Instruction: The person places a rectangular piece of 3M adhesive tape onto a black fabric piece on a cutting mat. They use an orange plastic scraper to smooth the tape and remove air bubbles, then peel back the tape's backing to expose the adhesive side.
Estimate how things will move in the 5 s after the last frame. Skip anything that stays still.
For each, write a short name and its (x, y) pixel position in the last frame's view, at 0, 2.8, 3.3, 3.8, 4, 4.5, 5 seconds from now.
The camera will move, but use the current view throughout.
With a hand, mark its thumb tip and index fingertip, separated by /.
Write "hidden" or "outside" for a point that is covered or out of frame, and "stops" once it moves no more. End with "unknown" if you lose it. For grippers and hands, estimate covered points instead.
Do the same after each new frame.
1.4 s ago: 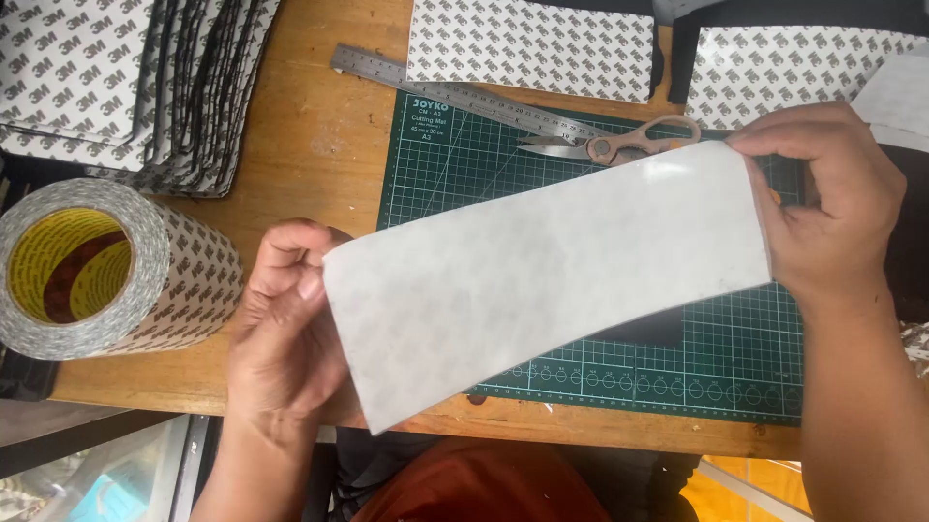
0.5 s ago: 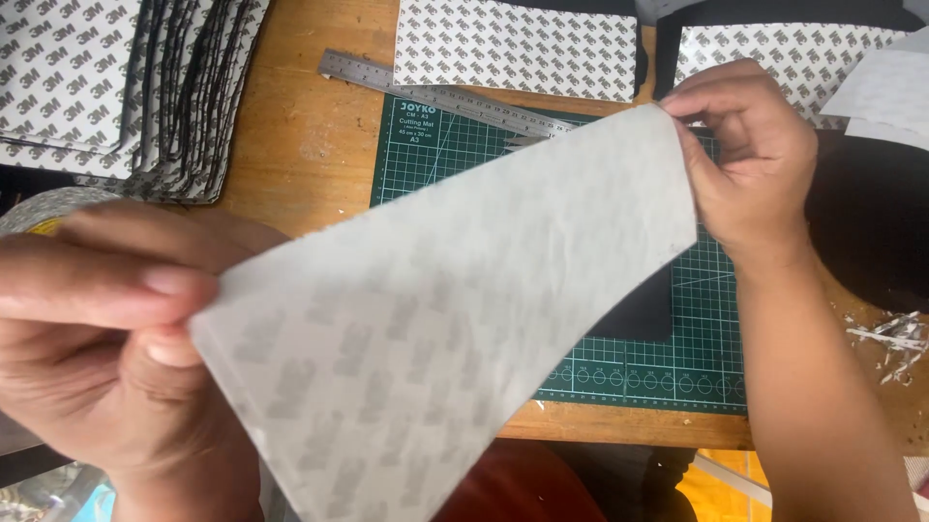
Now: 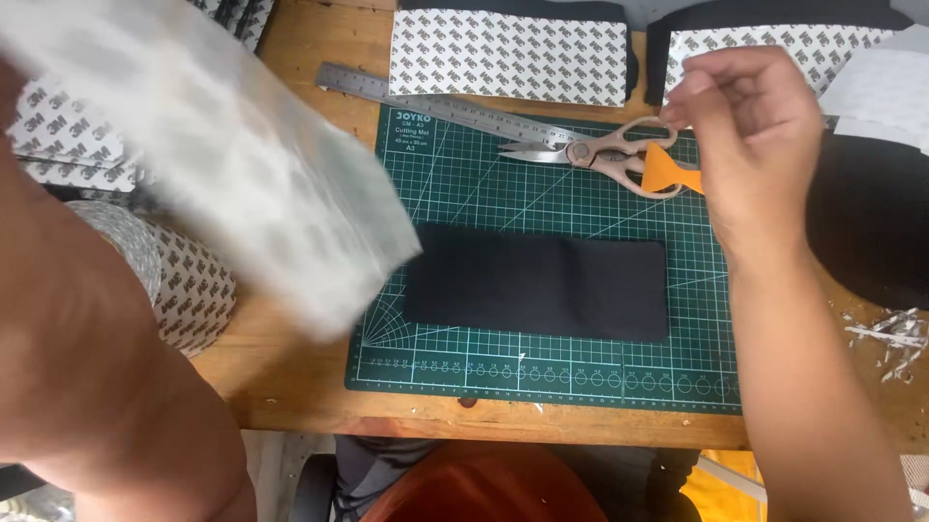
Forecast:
rectangular piece of 3M adhesive tape: (218, 152) (535, 22) (561, 27) (628, 40) (628, 69) (588, 172) (545, 253)
left hand: (95, 271)/(44, 231) (441, 55)/(426, 29) (444, 54)/(441, 53) (433, 75)/(424, 75) (425, 97)/(417, 93) (398, 190)/(392, 189) (396, 273)/(393, 270)

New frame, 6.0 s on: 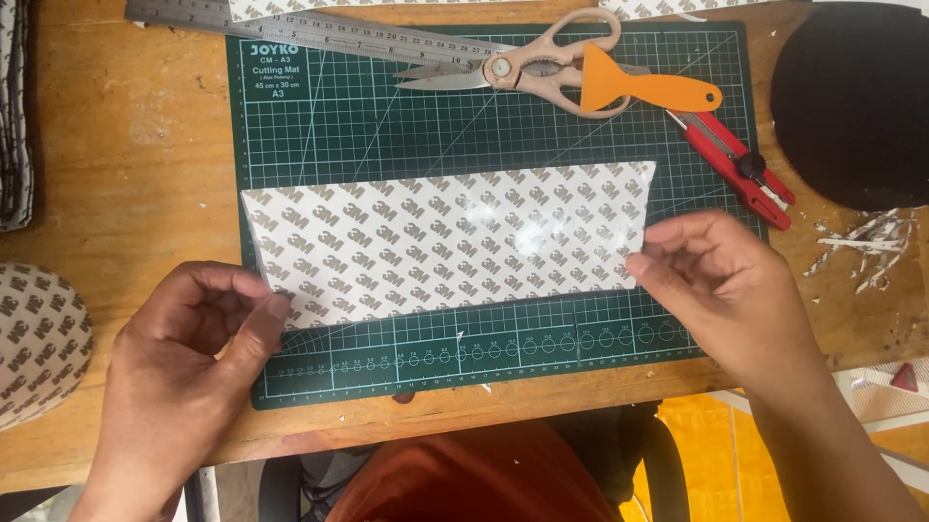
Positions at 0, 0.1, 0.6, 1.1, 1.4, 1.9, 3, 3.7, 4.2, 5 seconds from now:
rectangular piece of 3M adhesive tape: (453, 242) (452, 243) (444, 245) (435, 250) (437, 244) (435, 247) (435, 245) (412, 258) (422, 253) (443, 246)
left hand: (278, 310)/(269, 296) (277, 309)/(264, 296) (269, 305)/(256, 294) (257, 308)/(242, 299) (251, 302)/(237, 298) (256, 307)/(241, 298) (255, 314)/(237, 301) (214, 328)/(193, 317) (232, 321)/(212, 311) (266, 307)/(252, 303)
right hand: (634, 270)/(642, 244) (632, 275)/(649, 244) (627, 280)/(659, 264) (621, 281)/(652, 270) stops

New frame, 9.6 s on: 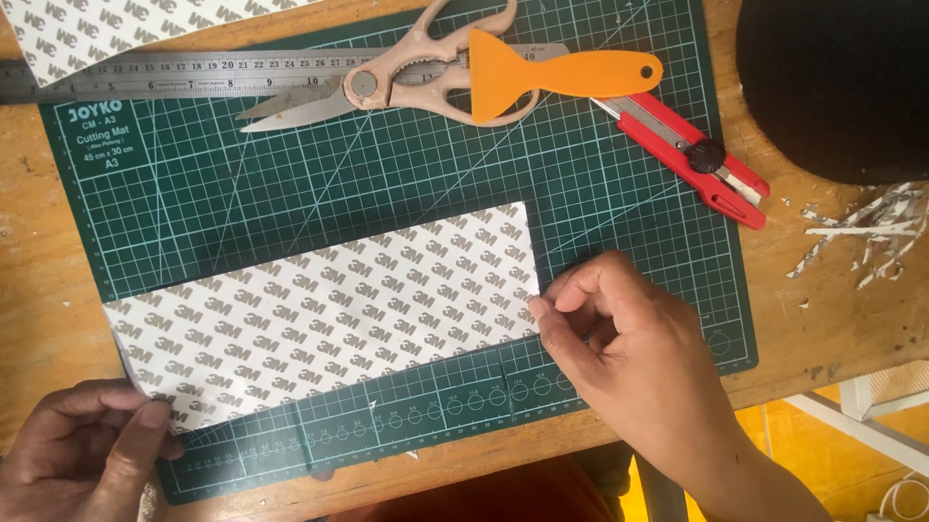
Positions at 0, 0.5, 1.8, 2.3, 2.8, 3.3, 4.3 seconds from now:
rectangular piece of 3M adhesive tape: (330, 316) (333, 314) (357, 311) (358, 310) (360, 309) (358, 311) (349, 313)
left hand: (161, 406)/(143, 400) (164, 406)/(145, 396) (178, 410)/(161, 395) stops
right hand: (535, 317)/(570, 317) (532, 317)/(568, 318) (538, 319)/(572, 314) (538, 318)/(571, 313) (538, 315)/(575, 312) (542, 315)/(575, 310) (541, 326)/(516, 273)

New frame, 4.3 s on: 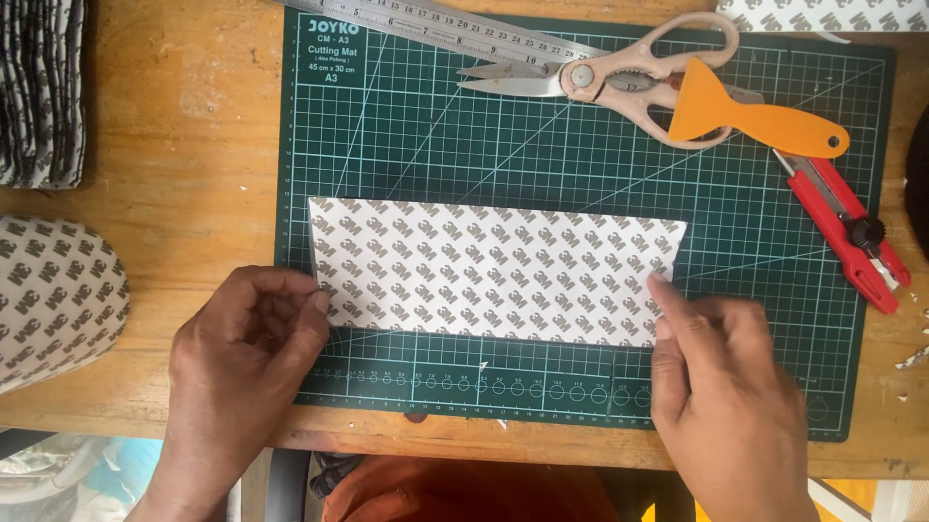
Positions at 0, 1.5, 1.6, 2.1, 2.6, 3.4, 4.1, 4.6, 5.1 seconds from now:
orange plastic scraper: (746, 119) (746, 119) (746, 119) (746, 119) (746, 119) (742, 120) (645, 326) (624, 332) (617, 301)
right hand: (661, 339)/(654, 283) (641, 315)/(679, 226) (649, 317)/(680, 226) (655, 315)/(641, 235) (653, 304)/(619, 257) (763, 140)/(757, 92) (644, 371)/(642, 318) (623, 376)/(626, 318) (609, 365)/(616, 289)

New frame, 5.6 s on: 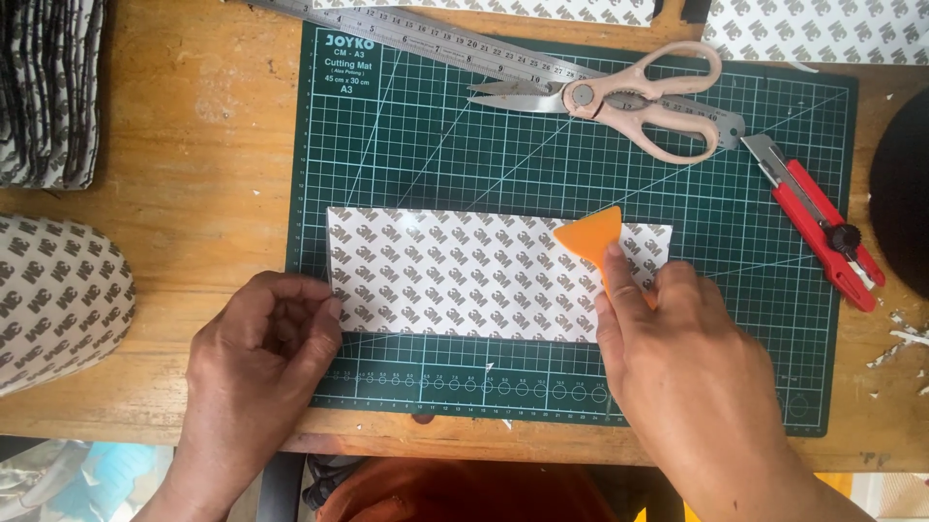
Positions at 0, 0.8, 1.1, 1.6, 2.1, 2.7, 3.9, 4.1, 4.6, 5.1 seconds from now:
rectangular piece of 3M adhesive tape: (499, 276) (495, 271) (496, 271) (496, 270) (498, 269) (495, 268) (485, 266) (483, 264) (477, 261) (474, 259)
orange plastic scraper: (613, 267) (643, 277) (684, 250) (596, 310) (568, 275) (586, 296) (515, 233) (540, 243) (480, 291) (464, 281)
right hand: (603, 313)/(616, 252) (629, 307)/(647, 266) (684, 279)/(693, 238) (606, 356)/(586, 290) (569, 333)/(547, 245) (609, 358)/(580, 281) (522, 289)/(508, 215) (549, 300)/(547, 226) (502, 333)/(481, 269) (477, 319)/(463, 255)

